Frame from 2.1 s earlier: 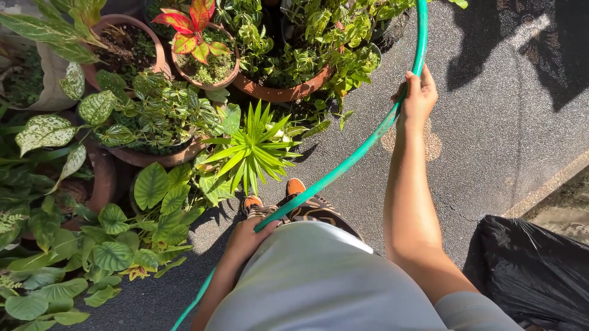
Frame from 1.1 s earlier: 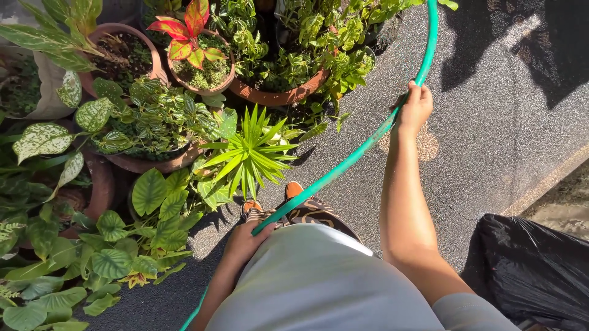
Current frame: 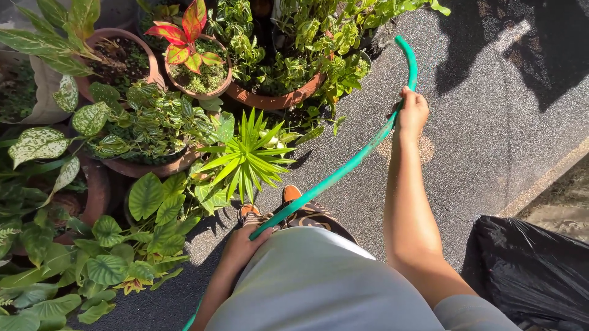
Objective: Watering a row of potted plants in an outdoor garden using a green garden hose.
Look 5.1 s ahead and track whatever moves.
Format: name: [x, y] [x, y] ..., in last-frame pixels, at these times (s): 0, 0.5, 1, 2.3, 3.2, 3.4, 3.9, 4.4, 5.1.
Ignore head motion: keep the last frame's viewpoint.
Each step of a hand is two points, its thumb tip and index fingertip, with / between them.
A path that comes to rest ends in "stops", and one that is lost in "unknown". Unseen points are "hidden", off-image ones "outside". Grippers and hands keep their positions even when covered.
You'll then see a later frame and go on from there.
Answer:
green garden hose: [361, 154] [363, 158] [362, 158] [365, 160] [374, 160] [376, 159] [377, 157] [378, 150] [387, 127]
left hand: [275, 225]/[261, 241] [274, 229]/[258, 246] [276, 225]/[259, 244] [284, 226]/[279, 237] [292, 228]/[278, 244] [294, 228]/[281, 243] [294, 226]/[283, 243] [296, 220]/[282, 237] [304, 210]/[294, 226]
right hand: [405, 88]/[404, 95] [414, 99]/[409, 106] [409, 97]/[405, 102] [410, 101]/[405, 108] [419, 104]/[413, 107] [420, 103]/[415, 107] [420, 99]/[415, 104] [421, 95]/[415, 99] [427, 62]/[423, 66]

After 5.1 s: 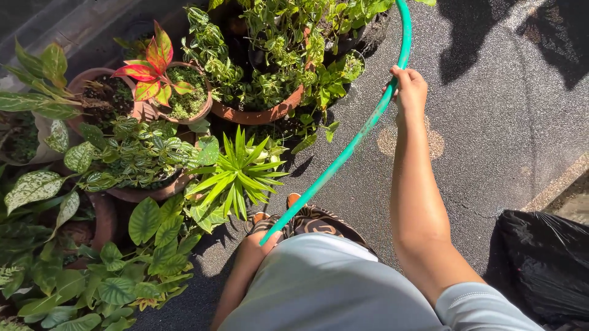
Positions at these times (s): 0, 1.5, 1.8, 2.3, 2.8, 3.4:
green garden hose: [356, 141] [331, 153] [332, 150] [338, 154] [342, 156] [342, 164]
left hand: [278, 233]/[270, 250] [256, 239]/[251, 250] [255, 240]/[256, 248] [255, 240]/[258, 245] [254, 242]/[257, 247] [252, 245]/[254, 250]
right hand: [394, 67]/[391, 71] [362, 60]/[355, 67] [369, 65]/[362, 70] [382, 77]/[375, 83] [393, 88]/[384, 92] [396, 95]/[386, 101]

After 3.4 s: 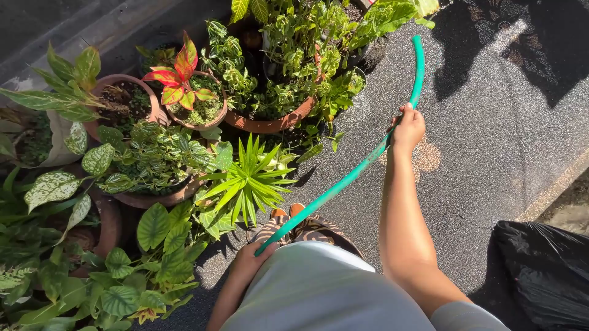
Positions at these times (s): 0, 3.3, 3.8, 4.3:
green garden hose: [362, 166] [352, 152] [345, 161] [337, 174]
right hand: [411, 104]/[401, 110] [392, 95]/[384, 99] [391, 93]/[381, 101] [371, 96]/[364, 108]

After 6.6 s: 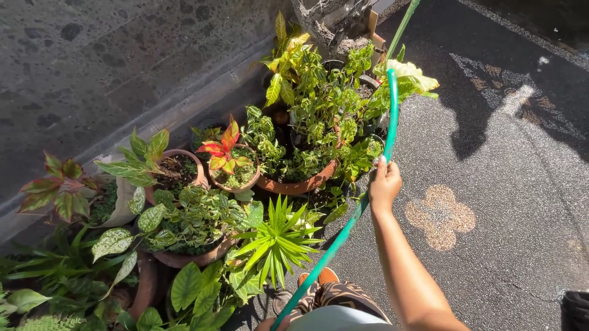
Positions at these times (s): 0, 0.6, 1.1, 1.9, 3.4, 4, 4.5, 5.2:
green garden hose: [350, 224] [362, 227] [366, 228] [369, 255] [363, 228] [360, 205] [356, 204] [350, 209]
right hand: [380, 155]/[373, 164] [398, 161]/[391, 170] [404, 165]/[397, 173] [399, 185]/[393, 196] [385, 153]/[381, 164] [376, 137]/[373, 146] [369, 131]/[366, 141] [358, 127]/[357, 134]

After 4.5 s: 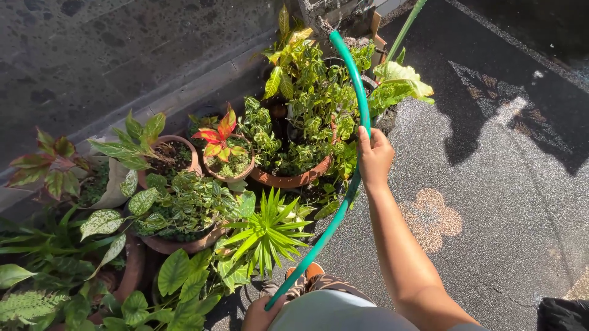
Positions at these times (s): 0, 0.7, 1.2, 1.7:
green garden hose: [346, 202] [340, 207] [335, 192] [334, 191]
left hand: [285, 295]/[270, 313] [284, 285]/[274, 301] [286, 284]/[275, 300] unknown
right hand: [362, 130]/[359, 140] [352, 126]/[351, 133] [345, 101]/[343, 114] [346, 106]/[342, 112]

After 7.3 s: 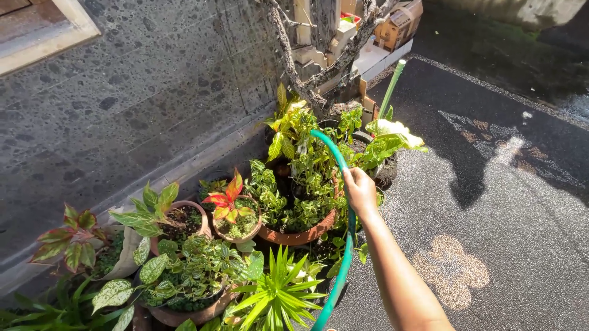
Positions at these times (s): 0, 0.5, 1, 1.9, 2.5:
green garden hose: [351, 239] [349, 244] [369, 277] [385, 281] [394, 308]
right hand: [343, 171]/[341, 179] [340, 173]/[339, 180] [363, 197]/[359, 207] [389, 208]/[385, 221] [401, 237]/[395, 249]

